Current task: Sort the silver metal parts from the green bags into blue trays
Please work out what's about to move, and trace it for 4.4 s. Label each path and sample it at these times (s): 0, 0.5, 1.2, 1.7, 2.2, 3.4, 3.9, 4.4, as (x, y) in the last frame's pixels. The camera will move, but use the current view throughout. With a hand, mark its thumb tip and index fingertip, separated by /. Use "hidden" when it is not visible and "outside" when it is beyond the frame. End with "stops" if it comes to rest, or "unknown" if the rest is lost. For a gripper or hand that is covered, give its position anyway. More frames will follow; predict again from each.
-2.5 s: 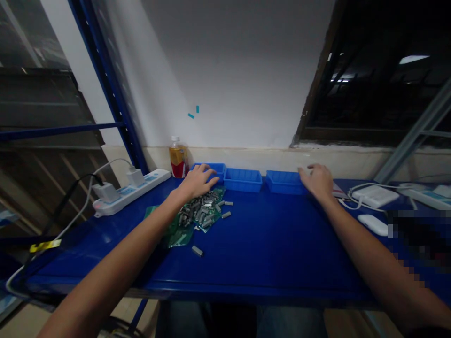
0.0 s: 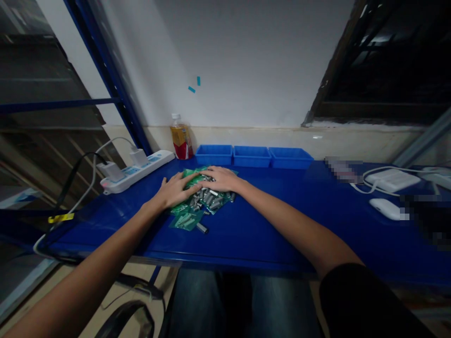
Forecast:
pile of metal parts and green bags: (203, 198) (216, 200) (238, 202) (244, 199) (244, 193) stops
green bag of metal parts: (186, 221) (186, 221) (186, 221) (186, 221) (186, 221) (186, 221) (197, 222) (210, 209)
left hand: (201, 185)/(199, 173) (216, 186)/(213, 173) (241, 188)/(238, 173) (248, 185)/(247, 173) (235, 156)/(230, 147) unknown
right hand: (198, 184)/(198, 173) (214, 184)/(213, 173) (239, 184)/(237, 173) (248, 177)/(247, 174) (269, 157)/(276, 146) (268, 162)/(270, 152) (191, 263)/(183, 235) (208, 231)/(201, 220)

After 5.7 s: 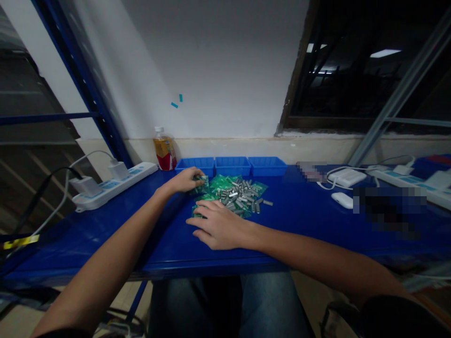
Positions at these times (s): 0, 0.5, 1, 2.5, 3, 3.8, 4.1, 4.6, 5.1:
small green plastic bag: (202, 182) (213, 178) (222, 177) (199, 156) (200, 156) stops
small green plastic bag: hidden hidden hidden hidden hidden (238, 151) (247, 168) (235, 167) (242, 164)
left hand: (205, 183)/(205, 180) (212, 178)/(211, 176) (223, 177)/(223, 174) (197, 157)/(198, 155) (213, 166)/(210, 167) (232, 160)/(232, 162) (245, 178)/(245, 181) (232, 169)/(236, 169) (238, 158)/(236, 169)
right hand: (194, 234)/(188, 223) (218, 184)/(216, 178) (227, 177)/(227, 179) (244, 181)/(238, 182) (242, 183)/(237, 185) (243, 178)/(245, 163) (249, 171)/(252, 164) (242, 176)/(238, 170) (248, 174)/(239, 167)

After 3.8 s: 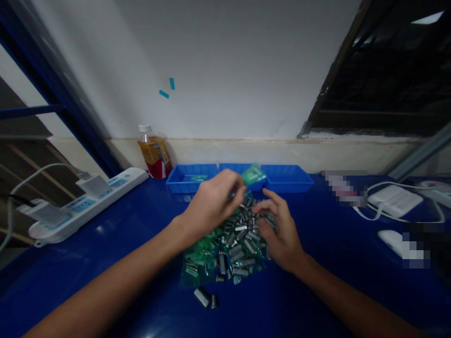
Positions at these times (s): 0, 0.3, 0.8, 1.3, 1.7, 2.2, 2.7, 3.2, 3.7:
small green plastic bag: (252, 175) (263, 196) (247, 194) (256, 190) (245, 144) (233, 149) (244, 149) (224, 156) (198, 172)
left hand: (243, 190)/(243, 191) (261, 217)/(259, 216) (242, 199)/(247, 196) (251, 183)/(247, 194) (235, 151)/(240, 147) (225, 129)/(230, 149) (237, 157)/(241, 152) (221, 149)/(220, 141) (196, 166)/(200, 162)
right hand: (259, 218)/(261, 192) (267, 202)/(270, 188) (257, 211)/(251, 200) (265, 205)/(252, 194) (259, 145)/(245, 153) (244, 160)/(237, 160) (246, 145)/(240, 156) (241, 165)/(227, 157) (221, 194)/(217, 191)

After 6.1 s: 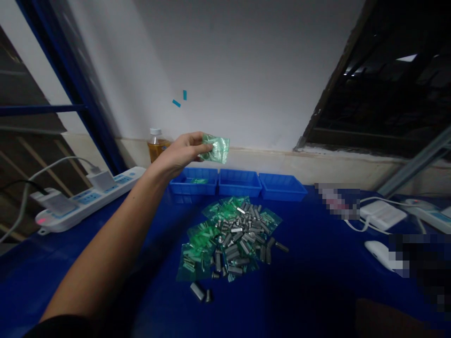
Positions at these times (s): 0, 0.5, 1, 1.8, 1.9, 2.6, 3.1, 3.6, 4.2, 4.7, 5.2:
small green plastic bag: (216, 148) (211, 146) (228, 158) (225, 194) (211, 179) (198, 182) stops
left hand: (212, 147)/(215, 145) (210, 147)/(213, 142) (222, 162)/(224, 155) (221, 186)/(220, 190) (209, 177)/(207, 177) (212, 282)/(226, 254) (197, 249)/(190, 241) (212, 205)/(206, 210) (225, 225)/(217, 211) (215, 219)/(217, 217) (220, 216)/(222, 221)

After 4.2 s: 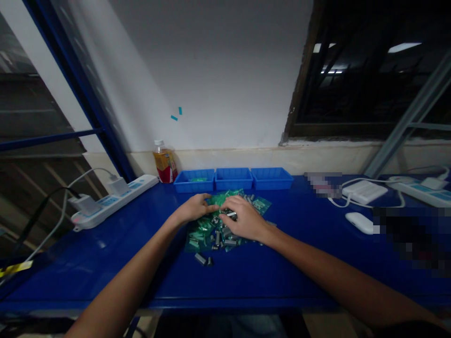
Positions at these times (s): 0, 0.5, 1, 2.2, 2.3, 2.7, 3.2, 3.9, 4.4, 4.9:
small green plastic bag: (217, 201) (221, 198) (221, 199) (227, 192) (225, 195) (223, 190) (224, 197) (199, 180) stops
small green plastic bag: hidden hidden hidden hidden hidden hidden hidden hidden (209, 200) (197, 159)
left hand: (222, 209)/(216, 201) (211, 202)/(213, 200) (216, 200)/(218, 204) (226, 206)/(231, 205) (223, 198)/(227, 202) (219, 196)/(219, 197) (220, 193)/(224, 201) (205, 184)/(196, 196) (212, 202)/(207, 197) (195, 164)/(193, 162)
right hand: (222, 216)/(221, 212) (232, 191)/(233, 190) (231, 202)/(225, 202) (230, 199)/(227, 197) (233, 199)/(226, 197) (229, 200)/(224, 197) (233, 203)/(221, 195) (230, 206)/(227, 200) (228, 210)/(227, 206) (229, 208)/(228, 204)

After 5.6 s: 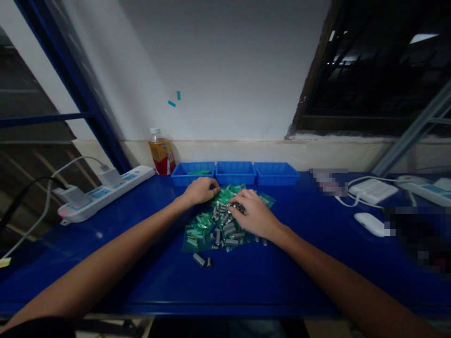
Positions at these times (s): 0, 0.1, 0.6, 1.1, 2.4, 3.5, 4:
small green plastic bag: (225, 192) (227, 188) (234, 189) (227, 188) (194, 161) (197, 169) (197, 169)
small green plastic bag: hidden hidden (203, 193) (203, 193) (203, 193) (228, 188) (234, 190)
left hand: (217, 189)/(218, 191) (217, 185)/(218, 187) (231, 210)/(233, 210) (223, 193)/(223, 195) (193, 162)/(189, 163) (216, 188)/(225, 183) (235, 204)/(238, 203)
right hand: (230, 208)/(228, 204) (230, 206)/(228, 202) (238, 192)/(234, 190) (233, 197)/(229, 192) (231, 203)/(226, 204) (234, 191)/(229, 200) (240, 193)/(241, 195)

